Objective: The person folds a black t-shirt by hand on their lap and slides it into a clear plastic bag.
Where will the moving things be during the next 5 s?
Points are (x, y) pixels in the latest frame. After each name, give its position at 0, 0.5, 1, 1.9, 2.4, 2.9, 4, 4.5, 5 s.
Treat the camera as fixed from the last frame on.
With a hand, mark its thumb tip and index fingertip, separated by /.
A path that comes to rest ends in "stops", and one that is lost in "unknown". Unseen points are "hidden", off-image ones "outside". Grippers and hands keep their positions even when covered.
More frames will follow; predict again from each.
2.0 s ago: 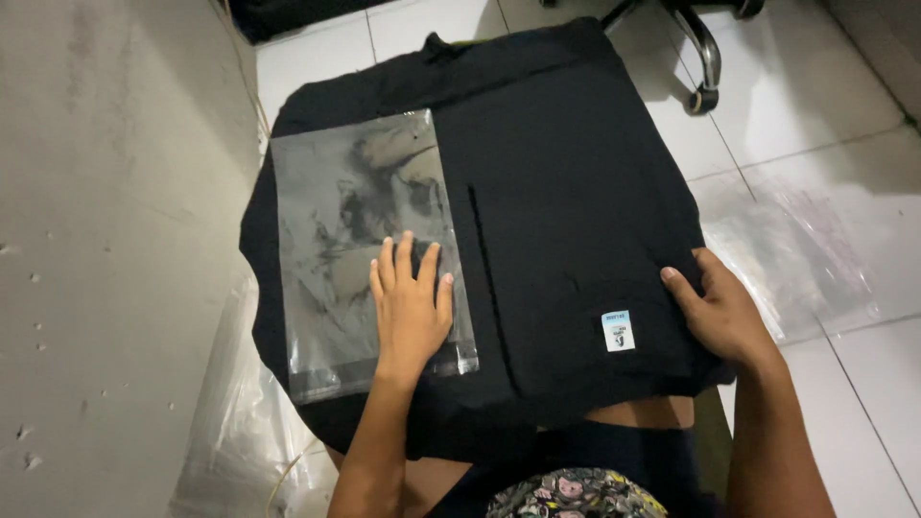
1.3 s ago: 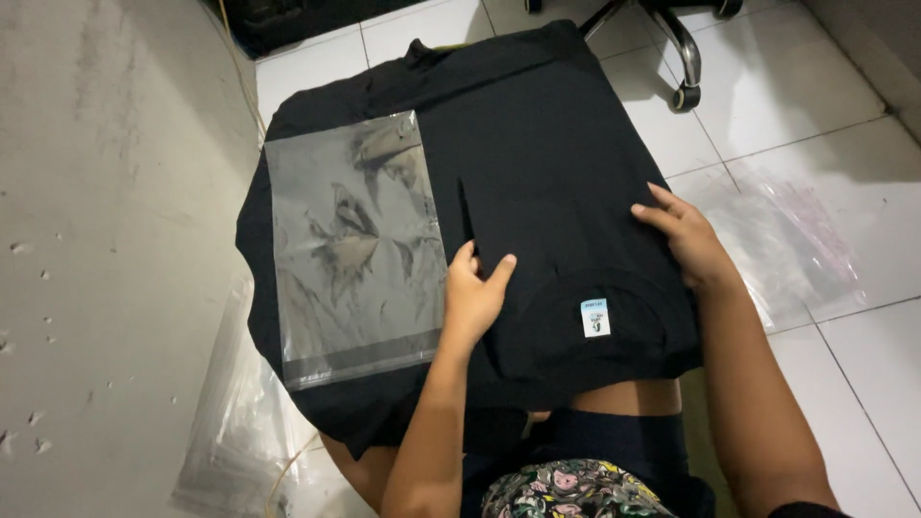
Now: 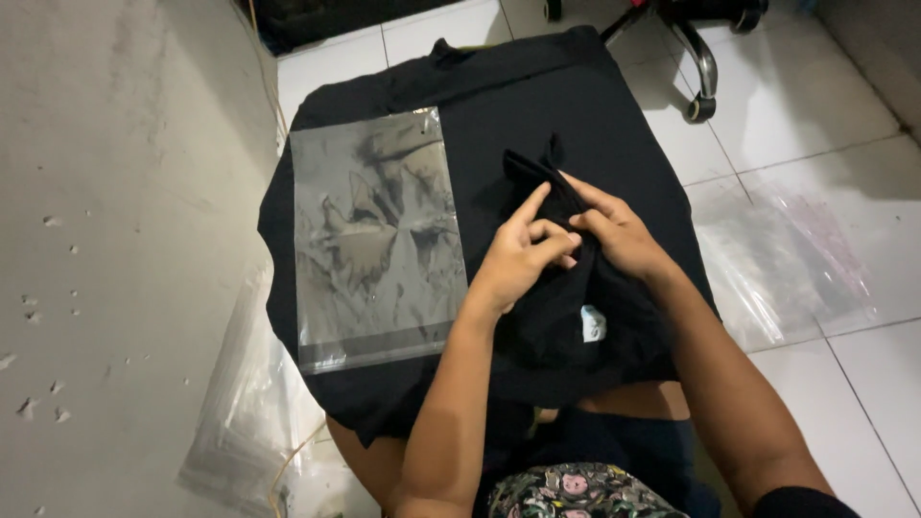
folded black t-shirt: (573, 266) (537, 288) (556, 292) (616, 270) (614, 277) (592, 313) (548, 316) (538, 318) (531, 310)
clear plastic bag: (376, 237) (376, 237) (376, 237) (401, 190) (405, 193) (411, 194) (411, 189) (401, 193) (401, 190)
left hand: (575, 239)/(548, 187) (486, 195)/(469, 207) (495, 236)/(457, 207) (464, 282)/(452, 262) (453, 260)/(452, 265) (447, 240)/(448, 247) (419, 244)/(426, 237) (462, 255)/(449, 242) (424, 251)/(425, 238)
right hand: (577, 220)/(557, 175) (548, 255)/(519, 219) (557, 272)/(548, 246) (620, 257)/(612, 223) (614, 244)/(599, 219) (587, 277)/(576, 236) (527, 273)/(527, 243) (536, 269)/(535, 242) (546, 268)/(543, 241)

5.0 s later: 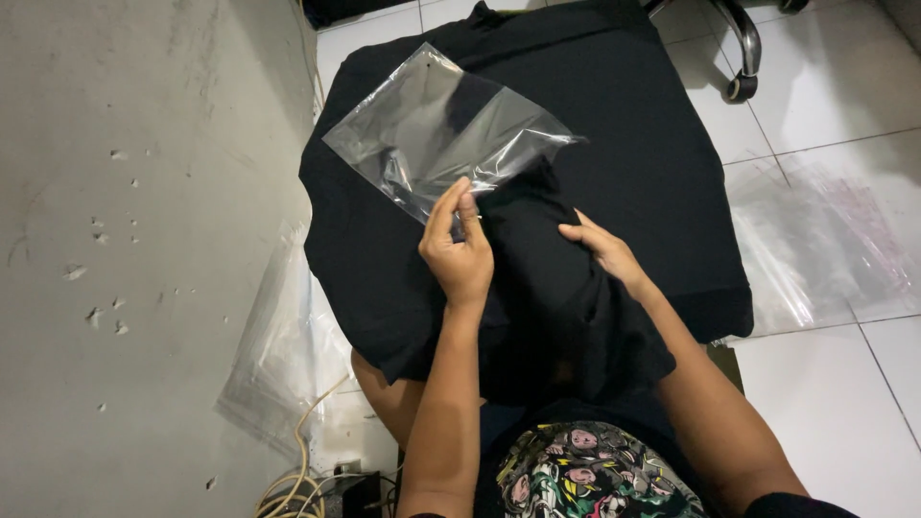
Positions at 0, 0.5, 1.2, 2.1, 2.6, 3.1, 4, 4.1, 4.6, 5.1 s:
folded black t-shirt: (561, 276) (551, 263) (539, 231) (538, 178) (553, 215) (550, 224) (545, 210) (545, 210) (536, 212) (537, 223)
clear plastic bag: (446, 138) (476, 136) (506, 157) (556, 186) (553, 204) (543, 207) (536, 201) (538, 205) (533, 206) (534, 214)
left hand: (466, 194)/(469, 181) (484, 198)/(455, 188) (521, 194)/(447, 194) (596, 279)/(533, 218) (495, 213)/(499, 236) (496, 210)/(506, 218) (486, 212)/(498, 223) (483, 211)/(495, 224) (461, 224)/(473, 235) (457, 235)/(465, 239)
right hand: (580, 230)/(578, 207) (547, 223)/(549, 196) (539, 194)/(543, 182) (561, 111)/(572, 101) (540, 144)/(546, 122) (535, 178)/(558, 142) (539, 204)/(521, 143) (515, 214)/(525, 144) (517, 251)/(510, 244) (493, 234)/(488, 210)

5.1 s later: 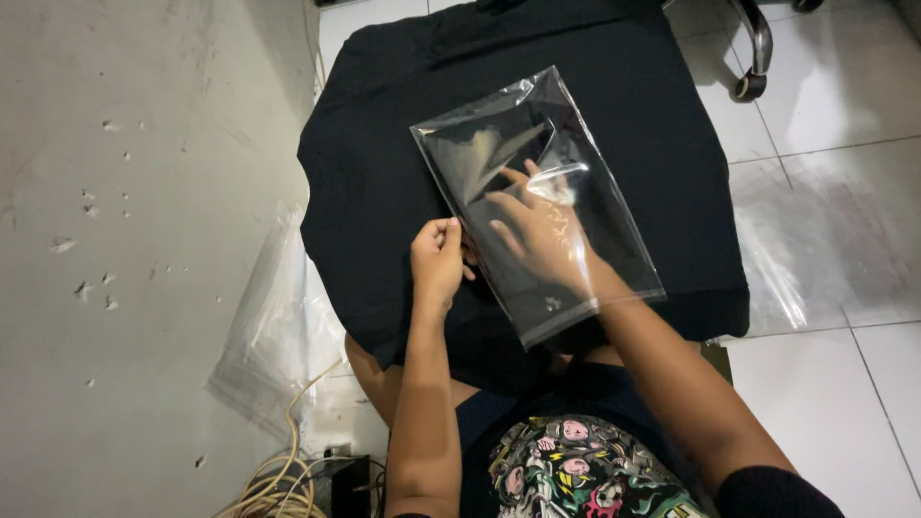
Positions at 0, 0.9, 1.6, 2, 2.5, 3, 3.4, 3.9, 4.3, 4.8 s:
right hand: (493, 223)/(489, 198) (510, 305)/(501, 233) (506, 207)/(519, 158) (485, 189)/(506, 143) (477, 160)/(504, 140) (474, 158)/(521, 108) (495, 210)/(517, 158) (500, 279)/(504, 209) (487, 255)/(491, 191) (503, 264)/(548, 192)

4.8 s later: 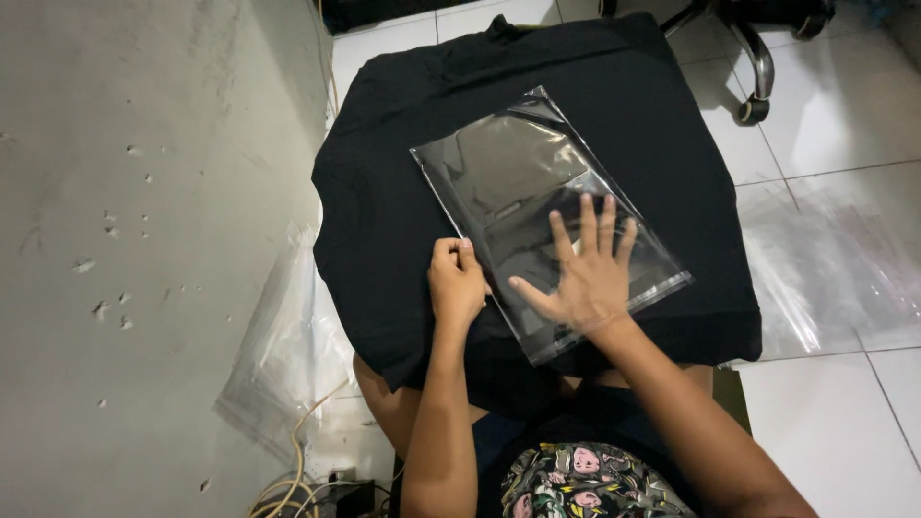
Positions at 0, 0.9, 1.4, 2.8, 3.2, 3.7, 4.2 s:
folded black t-shirt: (543, 227) (542, 228) (541, 226) (587, 256) stops
clear plastic bag: (545, 223) (545, 225) (543, 223) (598, 254) stops
left hand: (464, 243)/(471, 251) (466, 247)/(473, 253) (466, 241)/(470, 251) (617, 327)/(608, 297) (535, 240)/(513, 197) stops
right hand: (512, 287)/(555, 216) (513, 306)/(558, 209) (522, 301)/(541, 246) (746, 310)/(789, 287) (577, 253)/(604, 199) (560, 249)/(586, 201) (561, 250)/(588, 201)

